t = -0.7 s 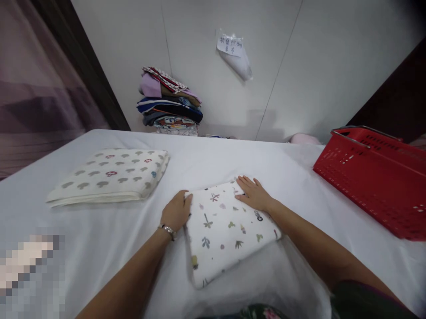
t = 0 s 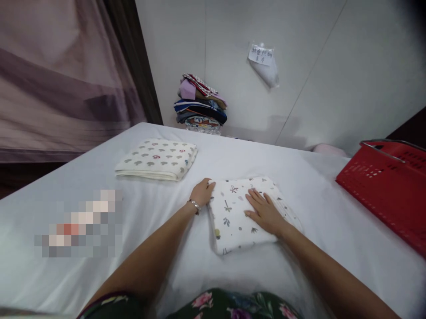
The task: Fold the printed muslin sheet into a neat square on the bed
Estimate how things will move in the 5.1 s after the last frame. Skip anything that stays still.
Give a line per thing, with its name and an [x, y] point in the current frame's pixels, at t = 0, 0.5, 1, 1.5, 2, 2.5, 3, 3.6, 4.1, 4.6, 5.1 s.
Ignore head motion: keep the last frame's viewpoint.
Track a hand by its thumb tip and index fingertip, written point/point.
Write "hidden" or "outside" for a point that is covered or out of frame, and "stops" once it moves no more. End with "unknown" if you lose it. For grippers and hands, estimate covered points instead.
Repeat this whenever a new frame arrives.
white muslin sheet with small plant print: [250, 213] [250, 214] [250, 213] [249, 213] [249, 214] [249, 216] [243, 215] [241, 211] [243, 212] [244, 214] [246, 214]
left hand: [214, 183]/[213, 181] [206, 190]/[203, 188] [217, 207]/[211, 214] [213, 185]/[209, 189] [208, 187]/[205, 188] [211, 189]/[210, 185] [218, 188]/[215, 178] [230, 203]/[228, 190] stops
right hand: [247, 212]/[245, 195] [225, 240]/[222, 215] [219, 260]/[214, 230] [218, 263]/[212, 234] [218, 265]/[211, 238] [215, 270]/[212, 237] [264, 228]/[265, 210] [305, 219]/[299, 217] [305, 225]/[302, 224] [295, 223]/[295, 223] [299, 223]/[299, 219]

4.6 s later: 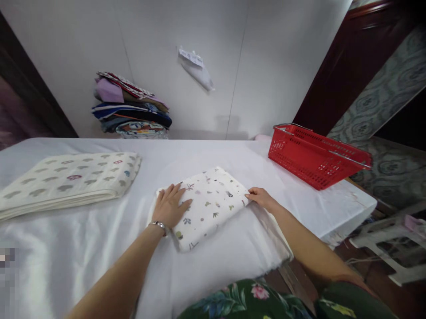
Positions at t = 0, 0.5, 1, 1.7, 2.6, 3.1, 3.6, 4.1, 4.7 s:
left hand: [189, 200]/[186, 190] [189, 200]/[185, 190] [189, 200]/[185, 190] [189, 201]/[185, 189] [189, 200]/[185, 189] [171, 211]/[160, 206] [181, 225]/[177, 237] [168, 205]/[169, 211] [165, 191]/[160, 186]
right hand: [246, 195]/[247, 196] [248, 194]/[248, 192] [236, 181]/[234, 172] [207, 179]/[211, 169] [198, 199]/[198, 186] [187, 239]/[180, 215] [189, 263]/[178, 230] [189, 253]/[177, 231] [188, 257]/[177, 232]

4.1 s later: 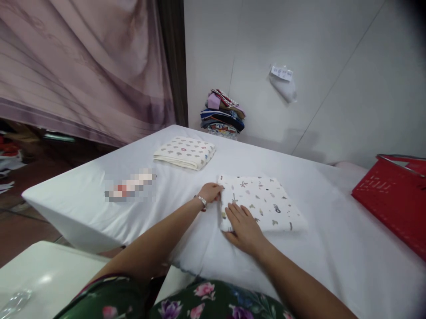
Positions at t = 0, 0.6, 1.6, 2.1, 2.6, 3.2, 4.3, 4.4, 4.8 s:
white muslin sheet with small plant print: [258, 203] [258, 203] [249, 205] [252, 209] [251, 208] [253, 179] [248, 178] stops
left hand: [223, 188]/[222, 192] [225, 176]/[222, 171] [235, 182]/[233, 175] [233, 179]/[228, 176] [232, 179]/[228, 177] [240, 155]/[235, 151] [235, 191]/[234, 188] [238, 191]/[237, 189] [240, 188]/[239, 190]
right hand: [226, 232]/[224, 209] [225, 233]/[224, 210] [264, 186]/[263, 180] [270, 182]/[266, 175] [271, 181]/[266, 177] [287, 159]/[280, 154] [274, 195]/[268, 195] [271, 195]/[265, 195] [274, 191]/[269, 193]

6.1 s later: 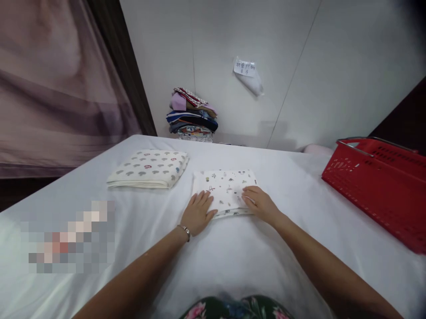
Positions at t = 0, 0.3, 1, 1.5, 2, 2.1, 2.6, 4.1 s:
right hand: [244, 198]/[242, 197] [233, 204]/[233, 193] [233, 179]/[240, 171] unknown

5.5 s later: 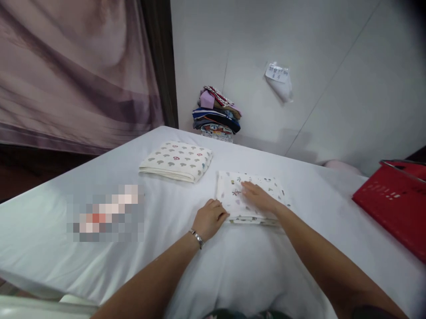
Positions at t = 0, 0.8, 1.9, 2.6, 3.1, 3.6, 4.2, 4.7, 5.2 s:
white muslin sheet with small plant print: [252, 197] [251, 195] [253, 195] [258, 197] [261, 196] stops
left hand: [228, 213]/[226, 218] [227, 208]/[223, 209] [225, 207]/[218, 194] [295, 217]/[295, 213] [294, 211]/[292, 212] [294, 223]/[292, 213] [293, 215]/[290, 215] [293, 223]/[291, 219] [291, 217]/[289, 214]
right hand: [244, 192]/[242, 184] [285, 206]/[288, 197] [287, 205]/[286, 207] [303, 206]/[289, 210] [296, 218]/[288, 206] [304, 227]/[292, 209] [300, 223]/[290, 208] [298, 223]/[288, 209] [303, 226]/[290, 208]

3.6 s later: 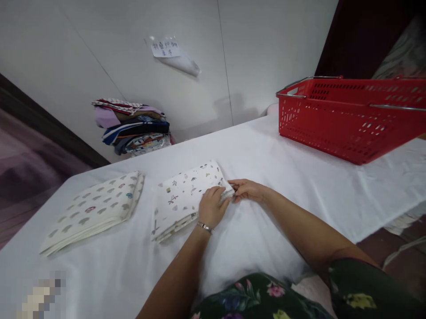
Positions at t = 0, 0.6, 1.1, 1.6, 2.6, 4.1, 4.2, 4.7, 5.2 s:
white muslin sheet with small plant print: [188, 196] [188, 197] [189, 197] [189, 197] [188, 197] [192, 199] [193, 199] [201, 202] [204, 200]
left hand: [228, 197]/[226, 189] [224, 192]/[225, 191] [228, 197]/[227, 194] [224, 194]/[223, 191] [224, 194]/[224, 189] [160, 232]/[163, 236] [157, 234]/[161, 237] [165, 244]/[167, 241] [176, 210]/[169, 200]
right hand: [236, 196]/[224, 185] [232, 194]/[223, 185] [232, 195]/[223, 186] [235, 195]/[224, 184] [231, 194]/[225, 185] [226, 193]/[227, 181] [227, 193]/[228, 180] [232, 193]/[235, 180] [228, 189]/[229, 174]

